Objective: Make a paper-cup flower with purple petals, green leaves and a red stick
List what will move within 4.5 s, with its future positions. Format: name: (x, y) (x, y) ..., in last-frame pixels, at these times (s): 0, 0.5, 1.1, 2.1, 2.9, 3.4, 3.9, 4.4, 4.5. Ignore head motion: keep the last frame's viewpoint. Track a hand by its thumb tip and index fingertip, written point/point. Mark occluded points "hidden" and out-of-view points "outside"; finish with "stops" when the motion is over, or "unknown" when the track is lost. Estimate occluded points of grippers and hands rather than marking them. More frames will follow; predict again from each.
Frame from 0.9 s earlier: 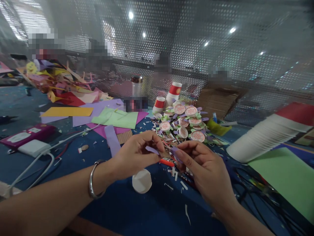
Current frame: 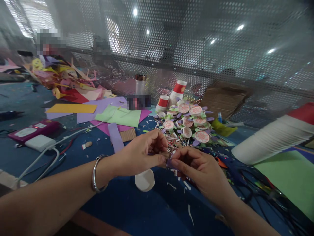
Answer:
purple paper strip with cardboard center: (166, 161) (166, 161) (165, 159) (166, 160) (170, 156) (166, 150) (170, 147) (172, 152) (172, 152)
left hand: (170, 160)/(166, 150) (173, 162)/(166, 153) (172, 168)/(167, 153) (173, 168)/(165, 149) (169, 165)/(166, 145) (165, 156)/(162, 137) (158, 148)/(163, 150) (161, 153)/(164, 158) (160, 151)/(165, 157)
right hand: (171, 160)/(171, 162) (171, 161)/(173, 163) (169, 161)/(173, 164) (168, 164)/(171, 168) (172, 158)/(173, 162) (174, 154)/(172, 153) (185, 146)/(180, 149) (178, 151)/(175, 156) (180, 150)/(179, 161)

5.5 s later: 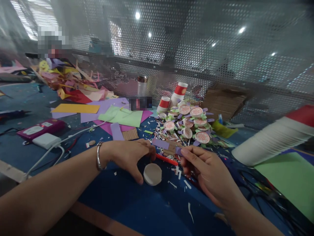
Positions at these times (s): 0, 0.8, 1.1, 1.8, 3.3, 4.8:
purple paper strip with cardboard center: (171, 147) (170, 147) (169, 150) (167, 153) (166, 154) (143, 113)
white paper cup bottom: (153, 174) (158, 161) (160, 156) (163, 151) (166, 155) (142, 114)
right hand: (180, 149)/(182, 161) (179, 149)/(182, 161) (177, 150)/(181, 163) (174, 151)/(178, 165) (173, 154)/(176, 164) (176, 143)/(179, 147)

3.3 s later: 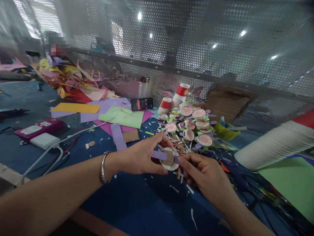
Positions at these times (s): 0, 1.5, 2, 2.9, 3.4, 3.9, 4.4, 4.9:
purple paper strip with cardboard center: (169, 157) (145, 113) (140, 105) (154, 161) (170, 160) (168, 164) (165, 165) (166, 169)
white paper cup bottom: (170, 159) (145, 114) (139, 106) (155, 164) (170, 160) (168, 163) (165, 165) (165, 170)
left hand: (170, 175)/(171, 151) (150, 120)/(146, 111) (144, 111)/(139, 102) (156, 173)/(155, 153) (172, 175)/(173, 152) (168, 176)/(171, 154) (165, 177)/(170, 158) (164, 183)/(172, 162)
right hand: (176, 158)/(178, 168) (179, 145)/(182, 150) (182, 130)/(186, 134) (199, 172)/(201, 176) (177, 168)/(178, 160) (176, 170)/(176, 161) (172, 172)/(172, 162) (177, 167)/(176, 170)

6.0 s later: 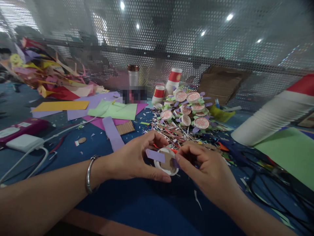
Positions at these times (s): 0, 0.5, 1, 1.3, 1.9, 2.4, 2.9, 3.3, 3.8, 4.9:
purple paper strip with cardboard center: (166, 160) (161, 152) (166, 155) (164, 148) (152, 132) (152, 132) (151, 130) (152, 131) (153, 133) (156, 139)
white paper cup bottom: (166, 162) (159, 155) (165, 154) (163, 150) (151, 134) (151, 133) (150, 132) (150, 132) (151, 134) (155, 141)
white paper cup bottom: hidden hidden (160, 165) (160, 165) (160, 165) (159, 171) (171, 164) (174, 151) (175, 150) (179, 142)
left hand: (173, 183)/(167, 148) (170, 172)/(160, 140) (167, 180)/(167, 145) (168, 164)/(166, 141) (158, 145)/(152, 126) (158, 145)/(152, 126) (157, 142)/(150, 125) (157, 142)/(151, 125) (158, 144)/(152, 127) (159, 155)/(158, 133)
right hand: (177, 155)/(180, 163) (174, 164)/(169, 166) (174, 166)/(170, 171) (177, 162)/(172, 163) (167, 179)/(169, 187) (166, 177)/(168, 185) (175, 157)/(181, 168) (183, 146)/(181, 146) (177, 154)/(180, 145) (178, 151)/(182, 133)

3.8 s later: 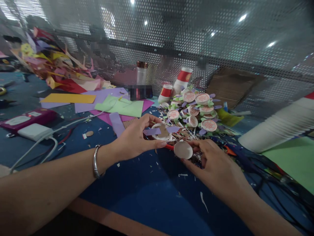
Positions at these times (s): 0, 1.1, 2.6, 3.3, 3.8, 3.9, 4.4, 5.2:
purple paper strip with cardboard center: (162, 131) (165, 137) (159, 147) (160, 151) (160, 153) (161, 153) (163, 153) (158, 162)
white paper cup bottom: (160, 132) (165, 140) (164, 148) (165, 149) (164, 149) (165, 149) (167, 149) (168, 149)
white paper cup bottom: (183, 150) (191, 143) (174, 151) (175, 152) (174, 153) (175, 153) (177, 154) (172, 159)
left hand: (168, 142)/(161, 125) (168, 154)/(167, 132) (175, 163)/(177, 144) (174, 167)/(175, 145) (176, 170)/(174, 146) (174, 170)/(174, 145) (172, 169)/(175, 145) (176, 151)/(175, 150)
right hand: (185, 155)/(188, 145) (189, 151)/(193, 133) (175, 159)/(172, 140) (177, 159)/(173, 142) (177, 160)/(172, 142) (176, 160)/(172, 142) (176, 164)/(175, 142) (175, 165)/(170, 146)

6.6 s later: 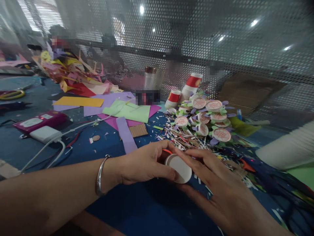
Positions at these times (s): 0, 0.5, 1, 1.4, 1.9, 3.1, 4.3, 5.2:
purple paper strip with cardboard center: hidden hidden (193, 160) (180, 155) (166, 149) (178, 145) (173, 151) (171, 150)
white paper cup bottom: (169, 161) hidden hidden hidden (174, 161) (180, 160) (173, 164) (173, 162)
white paper cup bottom: (180, 169) (174, 166) (176, 161) (176, 163) (182, 160) (186, 163) (181, 165) (182, 163)
left hand: (188, 182)/(179, 159) (189, 187)/(179, 160) (189, 179)/(182, 154) (190, 184)/(186, 161) (183, 179)/(185, 149) (194, 177)/(194, 166) (185, 188)/(193, 173) (184, 185)/(191, 174)
right hand: (182, 180)/(175, 152) (183, 179)/(174, 151) (188, 171)/(184, 151) (188, 173)/(182, 154) (194, 172)/(189, 167) (197, 174)/(192, 174) (191, 182)/(184, 184) (190, 177)/(185, 176)

